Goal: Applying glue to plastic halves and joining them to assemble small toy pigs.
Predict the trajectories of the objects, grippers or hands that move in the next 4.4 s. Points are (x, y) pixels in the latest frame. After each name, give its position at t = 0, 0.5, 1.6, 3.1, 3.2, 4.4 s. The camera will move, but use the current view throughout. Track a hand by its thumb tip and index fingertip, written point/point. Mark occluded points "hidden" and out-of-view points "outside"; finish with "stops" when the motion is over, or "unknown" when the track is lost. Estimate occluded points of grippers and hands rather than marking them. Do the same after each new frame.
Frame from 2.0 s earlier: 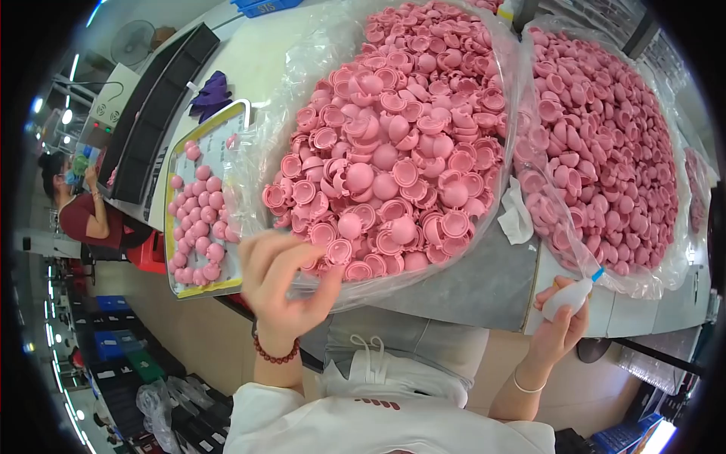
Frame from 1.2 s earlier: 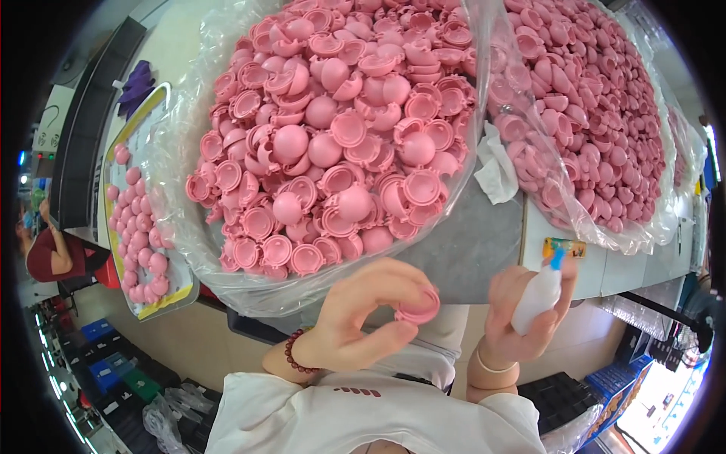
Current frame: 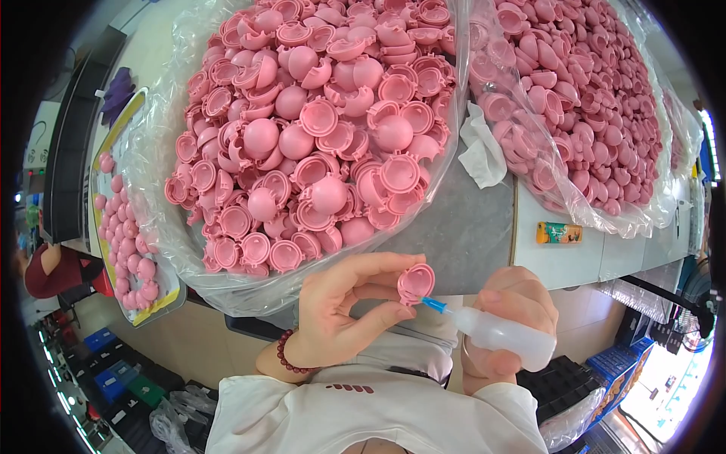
white glue bottle with blue nozzle: (504, 335) (511, 326) (624, 251) (632, 252) stops
round pink plastic half shell: (415, 283) (418, 287) (412, 297) (429, 303) (436, 305) (401, 326)
pink plastic pig face half: hidden hidden hidden (481, 294) (468, 304) (407, 338)
left hand: (407, 311)/(403, 259) (410, 315)/(409, 263) (391, 321)/(407, 253) (423, 333)/(421, 274) (430, 335)/(433, 280) (394, 362)/(412, 308)
right hand: (475, 383)/(478, 297) (514, 389)/(493, 285) (629, 257)/(649, 267) (470, 286)/(477, 253) (463, 313)/(478, 276) (415, 342)/(428, 353)

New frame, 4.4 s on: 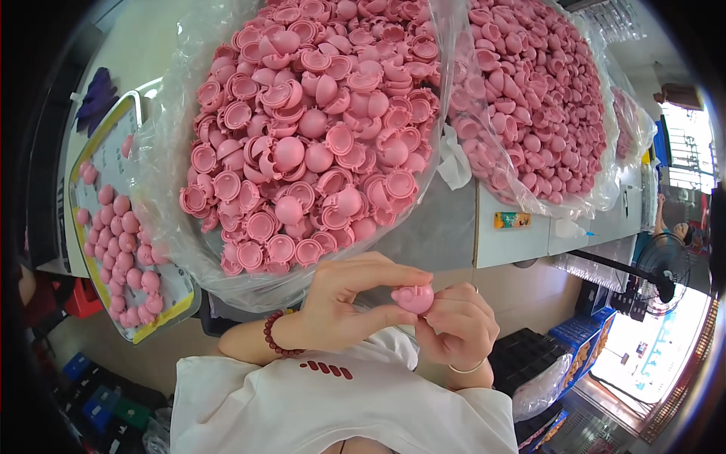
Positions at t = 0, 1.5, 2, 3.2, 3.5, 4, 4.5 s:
white glue bottle with blue nozzle: (569, 229) (539, 248) (517, 276) (543, 301) (546, 300) (571, 287) (574, 231)
round pink plastic half shell: hidden (190, 203) (438, 272) (459, 277) (456, 279) (459, 263) (457, 272)
left hand: (408, 322)/(417, 280) (186, 214)/(174, 204) (441, 295)/(445, 244) (444, 302)/(452, 262) (442, 304)/(454, 264) (441, 291)/(456, 264) (445, 294)/(450, 243)
right hand: (418, 307)/(434, 310) (535, 255)/(534, 228) (508, 299)/(487, 259) (540, 353)/(527, 277) (546, 354)/(532, 276) (567, 308)/(577, 269) (579, 228)/(596, 238)

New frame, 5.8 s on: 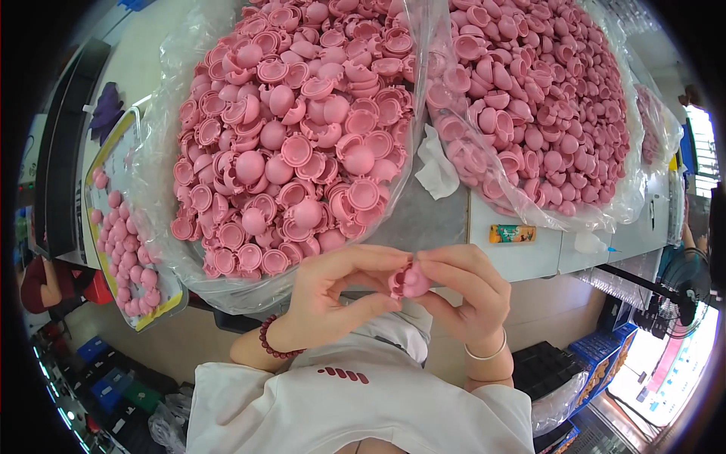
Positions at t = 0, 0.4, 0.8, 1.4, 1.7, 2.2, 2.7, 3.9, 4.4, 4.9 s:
white glue bottle with blue nozzle: (591, 243) (591, 243) (591, 243) (595, 247) (580, 248) (563, 245) stops
crumpled white tissue: (436, 167) (436, 167) (436, 167) (436, 167) (436, 167) (436, 167) (430, 184) (423, 289) (422, 294) (431, 304)
round pink plastic half shell: (400, 280) (407, 280) (399, 280) (386, 290) (383, 291) (385, 294) (378, 295) (400, 290) (402, 290) (398, 294)
pink plastic pig face half: (416, 280) (416, 281) (407, 283) (391, 295) (388, 296) (390, 299) (384, 300) (407, 295) (409, 296) (405, 290)
left hand: (391, 306)/(396, 262) (400, 303)/(408, 261) (406, 305)/(410, 260) (398, 323)/(389, 275) (393, 320)/(386, 278) (394, 328)/(390, 279) (391, 340)/(385, 278) (398, 292)/(402, 270) (395, 294)/(403, 275) (401, 300)/(412, 290)
right hand: (416, 291)/(430, 264) (411, 292)/(427, 267) (506, 283)/(526, 278) (589, 243)/(591, 242) (582, 247)/(584, 245) (576, 253)/(591, 251) (442, 216)/(435, 202) (429, 297)/(439, 285) (416, 304)/(445, 299) (420, 309)/(449, 309)

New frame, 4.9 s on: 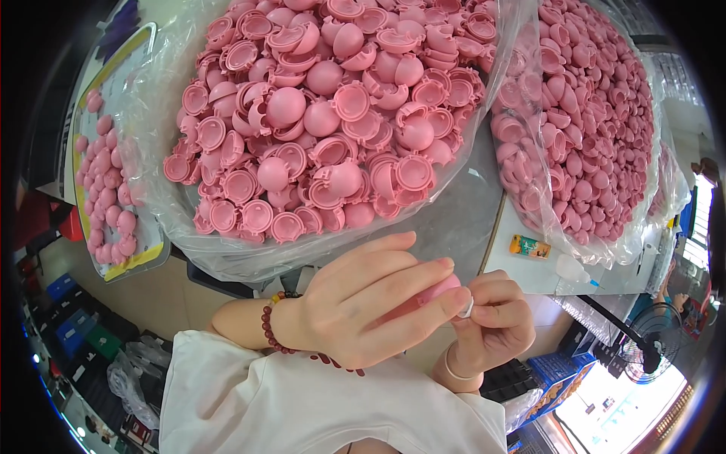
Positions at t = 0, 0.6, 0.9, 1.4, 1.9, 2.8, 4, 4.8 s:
white glue bottle with blue nozzle: (572, 270) (572, 270) (572, 270) (572, 270) (572, 270) (572, 270) (528, 299) (513, 345)
crumpled white tissue: (466, 308) hidden hidden hidden (456, 327) (479, 171) stops
round pink plastic half shell: (436, 292) (445, 302) (445, 299) (434, 291) (424, 284) (402, 288) hidden hidden
pink plastic pig face half: (445, 289) (452, 299) (451, 296) (440, 292) (430, 288) (416, 289) hidden hidden
round pink plastic half shell: hidden hidden hidden hidden hidden hidden (390, 335) (445, 272)
right hand: (445, 308)/(476, 315) (448, 317)/(472, 322) (448, 317)/(466, 321) (441, 331)/(472, 327) (457, 337)/(485, 330) (542, 271)/(553, 260) (532, 316)/(542, 273) (496, 399)/(513, 314)

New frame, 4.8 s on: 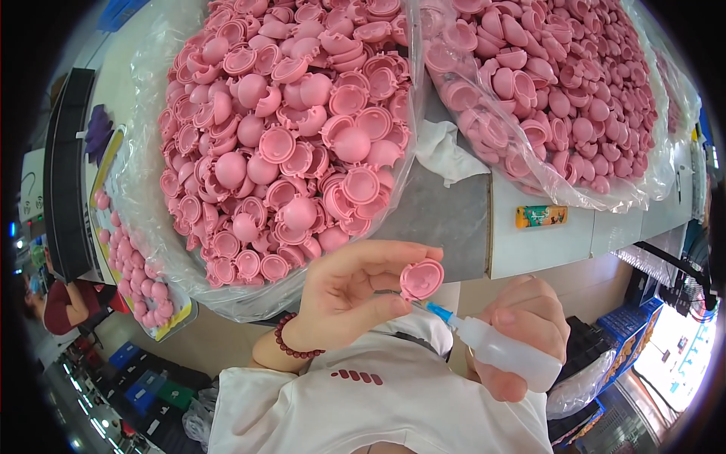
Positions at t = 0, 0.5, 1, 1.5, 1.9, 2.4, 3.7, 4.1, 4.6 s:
white glue bottle with blue nozzle: (505, 352) (502, 347) (504, 344) (629, 242) (626, 224) stops
round pink plastic half shell: (421, 279) (418, 286) (414, 283) (397, 298) (412, 292) (411, 295) (444, 341) (418, 338) (385, 302)
left hand: (403, 309)/(419, 254) (407, 320)/(410, 257) (405, 315)/(410, 261) (381, 315)/(390, 268) (394, 329)/(404, 255) (404, 331)/(404, 270) (423, 359)/(446, 308) (400, 356)/(420, 307) (369, 334)/(381, 265)
right hand: (486, 416)/(500, 316) (473, 409)/(494, 309) (472, 399)/(499, 302) (631, 247)/(645, 245) (637, 233)/(656, 249) (588, 142)/(595, 121) (587, 138)/(588, 121) (606, 135)/(610, 123) (612, 142)/(610, 125)

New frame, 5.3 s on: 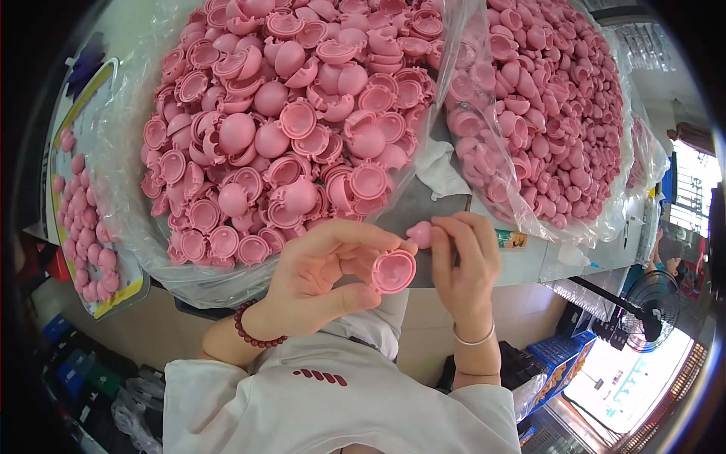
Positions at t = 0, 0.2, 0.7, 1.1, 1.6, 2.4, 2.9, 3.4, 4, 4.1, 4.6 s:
round pink plastic half shell: (394, 271) (390, 263) (400, 281) (400, 276) (397, 284) (377, 271) (106, 266) hidden hidden hidden hidden
pink plastic pig face half: (421, 235) (417, 232) (412, 283) (408, 281) (400, 290) (381, 283) (110, 270) hidden hidden hidden hidden
left hand: (378, 306)/(381, 237) (382, 300)/(381, 233) (392, 305)/(398, 259) (402, 313)/(411, 253) (396, 313)/(402, 261) (328, 259)/(403, 261) (108, 285)/(95, 248) (116, 317)/(113, 318) (198, 243)/(196, 238) (196, 239)/(194, 235) (215, 227)/(211, 222)
right hand: (440, 233)/(445, 219) (431, 249)/(431, 217) (402, 287)/(420, 262) (398, 299)/(431, 289) (424, 290)/(448, 289) (421, 281)/(441, 270) (385, 289)/(395, 236) (398, 267)/(387, 222) (456, 254)/(461, 213) (463, 252)/(470, 213) (465, 257)/(460, 215)

